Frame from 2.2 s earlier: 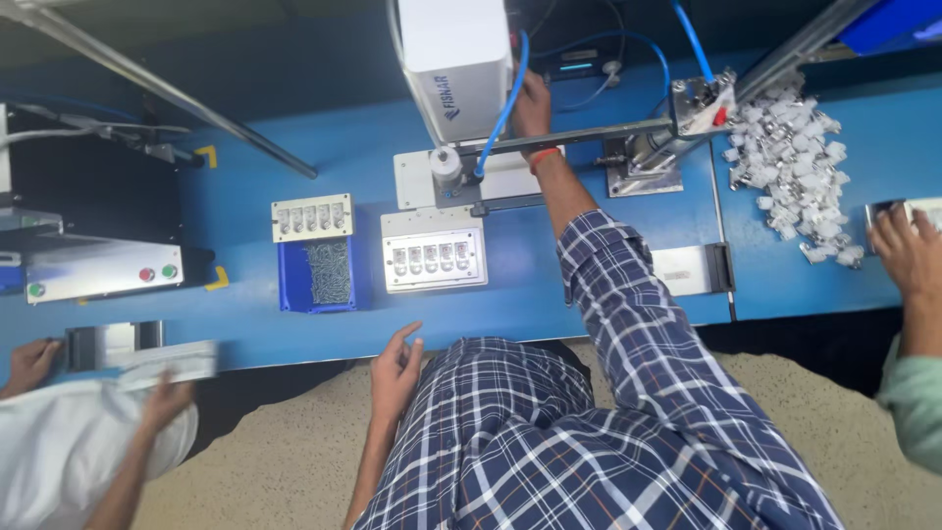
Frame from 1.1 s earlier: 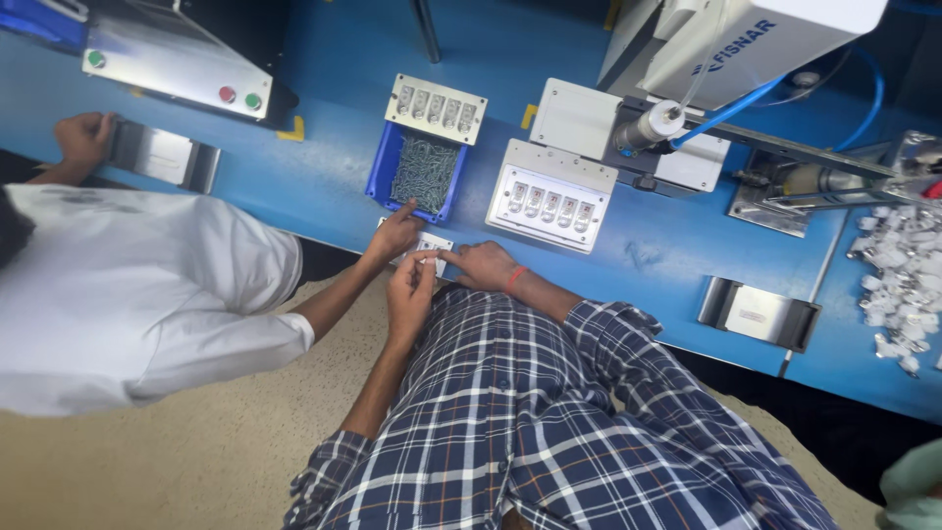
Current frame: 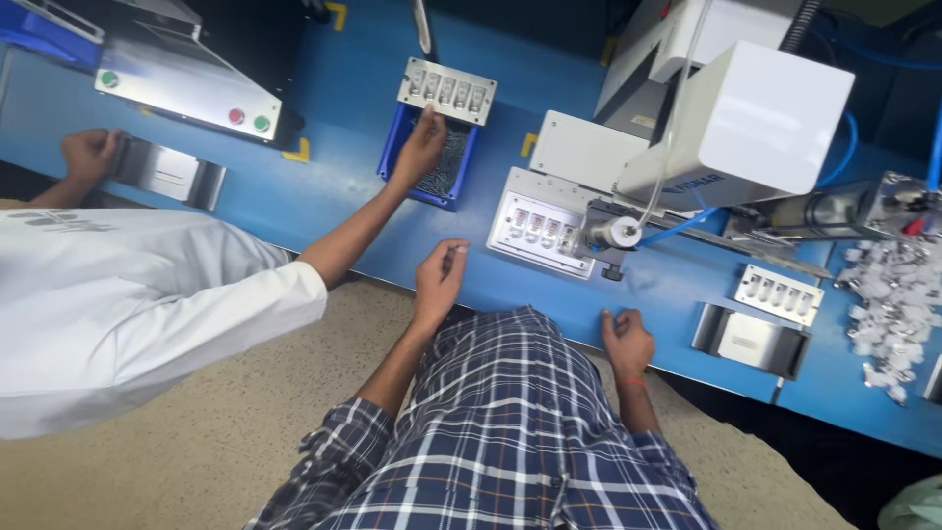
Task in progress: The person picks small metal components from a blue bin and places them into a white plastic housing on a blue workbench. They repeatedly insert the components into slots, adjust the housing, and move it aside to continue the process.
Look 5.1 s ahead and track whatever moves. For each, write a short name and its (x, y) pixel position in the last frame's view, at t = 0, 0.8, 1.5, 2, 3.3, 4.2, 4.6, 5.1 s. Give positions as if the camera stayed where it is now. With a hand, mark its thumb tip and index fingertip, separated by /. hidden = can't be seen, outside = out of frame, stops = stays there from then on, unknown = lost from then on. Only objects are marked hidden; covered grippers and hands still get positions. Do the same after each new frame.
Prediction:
handful of small metal screws: hidden hidden (433, 152) (436, 160) (456, 204) (556, 287) stops
left hand: (463, 250)/(466, 245) (456, 146)/(435, 118) (425, 119)/(444, 118) (430, 128)/(449, 137) (469, 206)/(467, 206) (552, 280)/(553, 284) (557, 284)/(556, 292) (566, 294)/(566, 297)
right hand: (604, 306)/(619, 316) (618, 297)/(612, 317) (625, 294)/(621, 315) (628, 299)/(624, 321) (592, 320)/(592, 328) (568, 302)/(572, 298) (645, 268)/(652, 261) (638, 259)/(640, 253)

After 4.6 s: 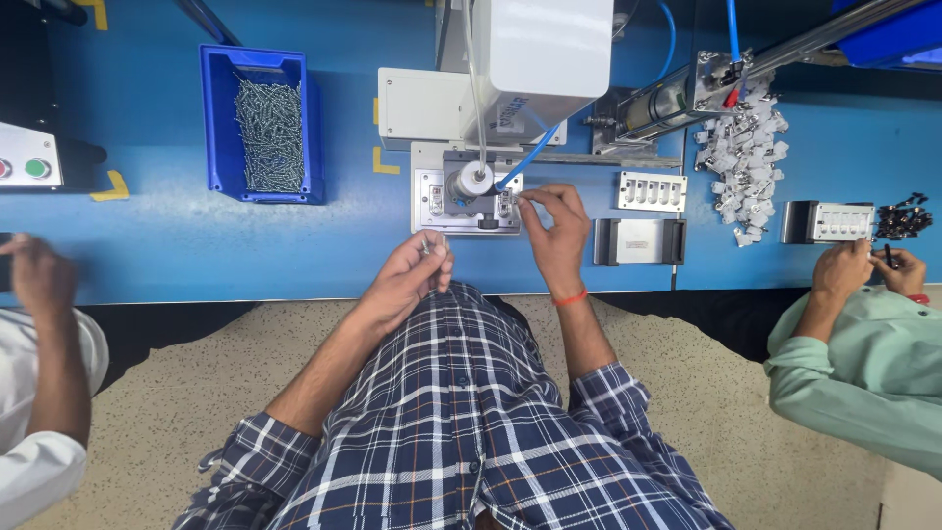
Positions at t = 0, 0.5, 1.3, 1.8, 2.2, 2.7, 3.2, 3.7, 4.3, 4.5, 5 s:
handful of small metal screws: (434, 247) (440, 250) (455, 255) (471, 252) (446, 248) (449, 246) (458, 252) (435, 238) (411, 236) (414, 239) (429, 244)
left hand: (442, 248)/(445, 255) (456, 254)/(458, 257) (472, 263)/(474, 265) (485, 262)/(486, 261) (448, 252)/(461, 247) (451, 255)/(465, 245) (464, 259)/(466, 250) (444, 242)/(447, 232) (418, 245)/(420, 226) (425, 246)/(416, 234) (436, 247)/(432, 239)
right hand: (522, 203)/(526, 195) (514, 196)/(514, 190) (502, 248)/(501, 235) (508, 249)/(508, 241) (518, 199)/(521, 189) (519, 198)/(521, 190) (478, 255)/(478, 235) (464, 237)/(464, 225) (458, 198)/(460, 188) (455, 203)/(466, 189) (437, 245)/(434, 235)

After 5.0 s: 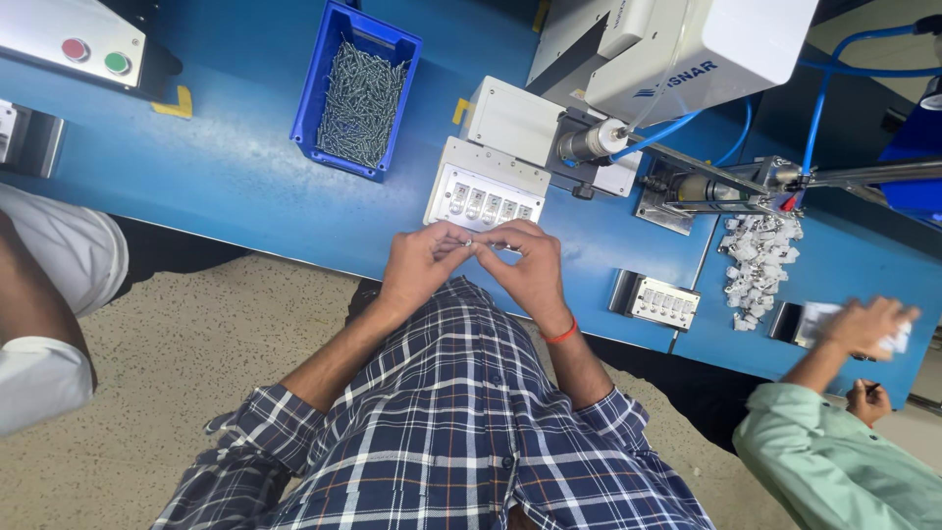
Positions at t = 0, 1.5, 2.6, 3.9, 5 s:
white five-slot tray: (490, 205) (490, 205) (490, 205) (487, 206) (318, 117)
handful of small metal screws: (468, 243) (442, 224) hidden hidden hidden
left hand: (472, 247)/(469, 239) (449, 230)/(454, 225) (442, 219)/(450, 212) (438, 240)/(440, 244) (302, 113)/(312, 149)
right hand: (477, 246)/(478, 236) (494, 201)/(496, 196) (487, 212)/(490, 203) (482, 247)/(492, 179) (502, 283)/(511, 257)

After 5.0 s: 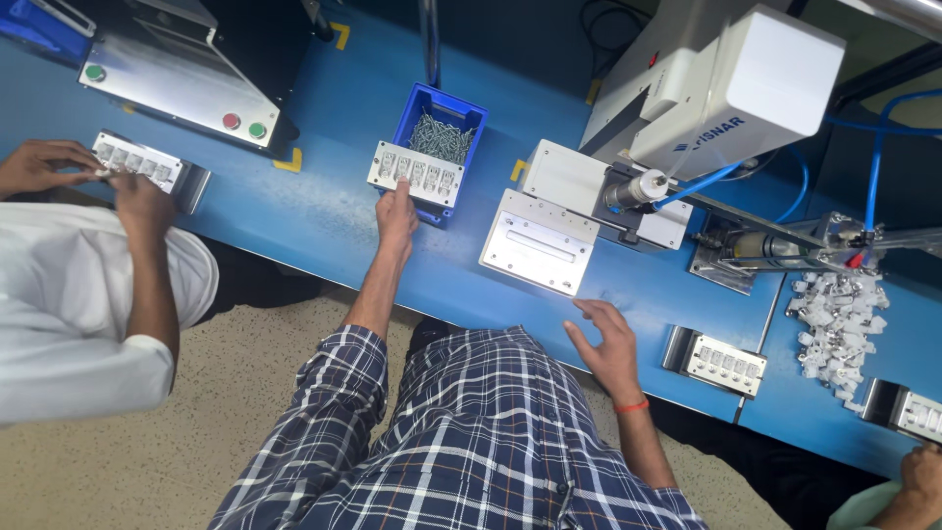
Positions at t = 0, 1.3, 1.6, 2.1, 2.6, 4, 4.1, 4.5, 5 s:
white five-slot tray: (415, 174) (446, 125) stops
white five-slot tray: (726, 365) (708, 353) (564, 277) (533, 248) (543, 253) stops
left hand: (402, 170)/(406, 199) (415, 232)/(422, 239) (469, 260)/(465, 247) (496, 293)/(496, 246) (488, 304)/(483, 270) (440, 184)/(443, 164) (436, 177)/(435, 164) (411, 142)/(426, 160) (428, 161)/(434, 152)
right hand: (564, 325)/(574, 301) (690, 372)/(702, 327) (553, 302)/(566, 253) (519, 276)/(529, 221) (646, 208)/(658, 189) (557, 341)/(590, 314) (555, 340)/(589, 312) (548, 341)/(589, 310) (545, 340)/(588, 310)

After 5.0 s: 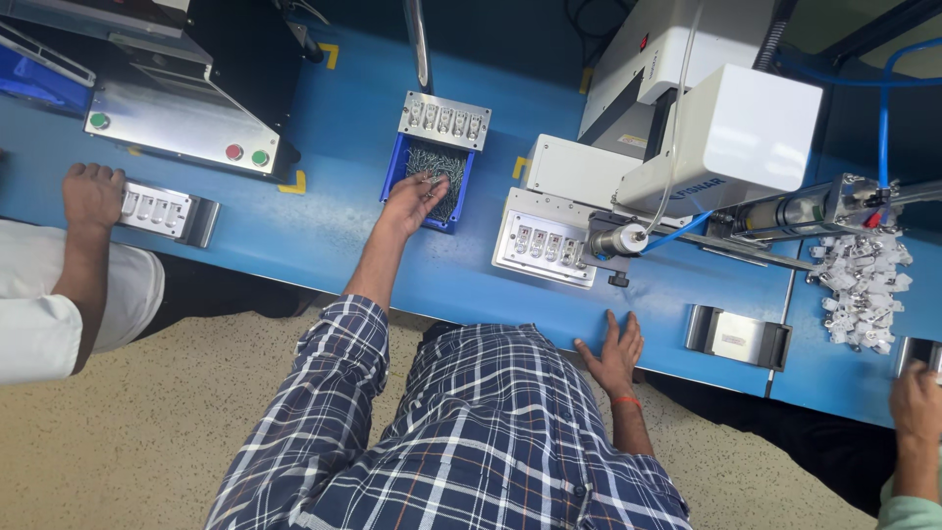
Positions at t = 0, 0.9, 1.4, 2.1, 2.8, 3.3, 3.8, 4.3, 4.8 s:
white five-slot tray: (150, 209) (150, 209) (150, 209) (401, 275) (567, 299) (734, 282) stops
handful of small metal screws: (428, 185) (428, 187) (443, 231) (468, 296) (430, 266) (491, 285) (562, 308) (544, 294) (513, 280)
left hand: (434, 171)/(438, 162) (423, 160)/(439, 159) (433, 210)/(445, 203) (448, 281)/(457, 274) (433, 273)/(430, 255) (473, 276)/(473, 262) (559, 314)/(565, 298) (543, 288)/(553, 277) (509, 275)/(519, 260)
right hand: (569, 336)/(609, 301) (561, 334)/(607, 302) (571, 330)/(611, 303) (448, 309)/(431, 279) (586, 314)/(592, 289) (749, 287)/(760, 283) (571, 308)/(582, 296) (616, 292)/(619, 277) (573, 315)/(570, 306)

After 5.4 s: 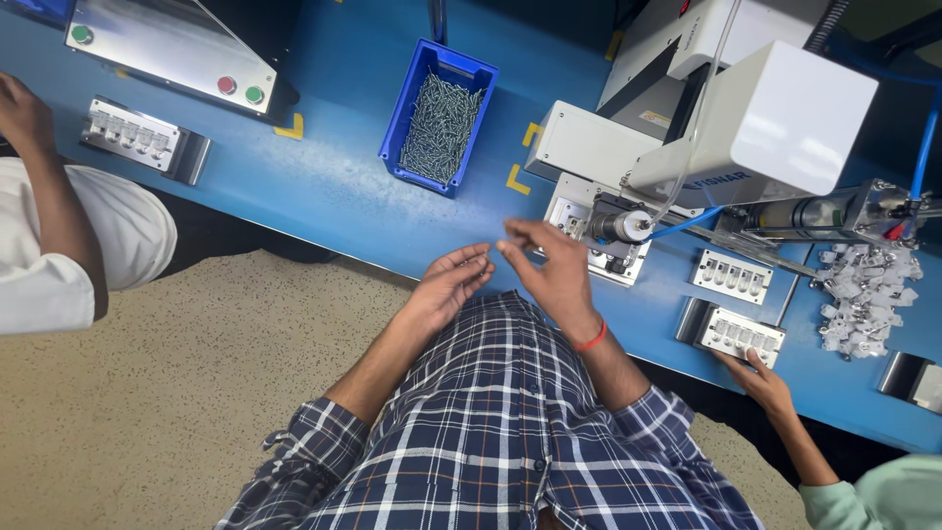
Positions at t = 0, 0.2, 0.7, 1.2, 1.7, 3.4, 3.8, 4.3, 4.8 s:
handful of small metal screws: (478, 265) (499, 273) (513, 266) (511, 274) (525, 274) hidden (508, 261) (508, 259) (526, 256)
left hand: (479, 260)/(488, 248) (502, 269)/(510, 257) (513, 258)/(525, 245) (517, 265)/(524, 254) (528, 266)/(534, 258) (513, 253)/(519, 237) (512, 253)/(526, 243) (513, 254)/(528, 238) (529, 259)/(549, 244)
right hand: (500, 246)/(507, 220) (511, 266)/(513, 253) (601, 275)/(602, 271) (658, 262)/(664, 257) (655, 262)/(660, 258) (602, 229)/(611, 222) (591, 220)/(595, 214) (587, 221)/(591, 215) (532, 265)/(536, 249)

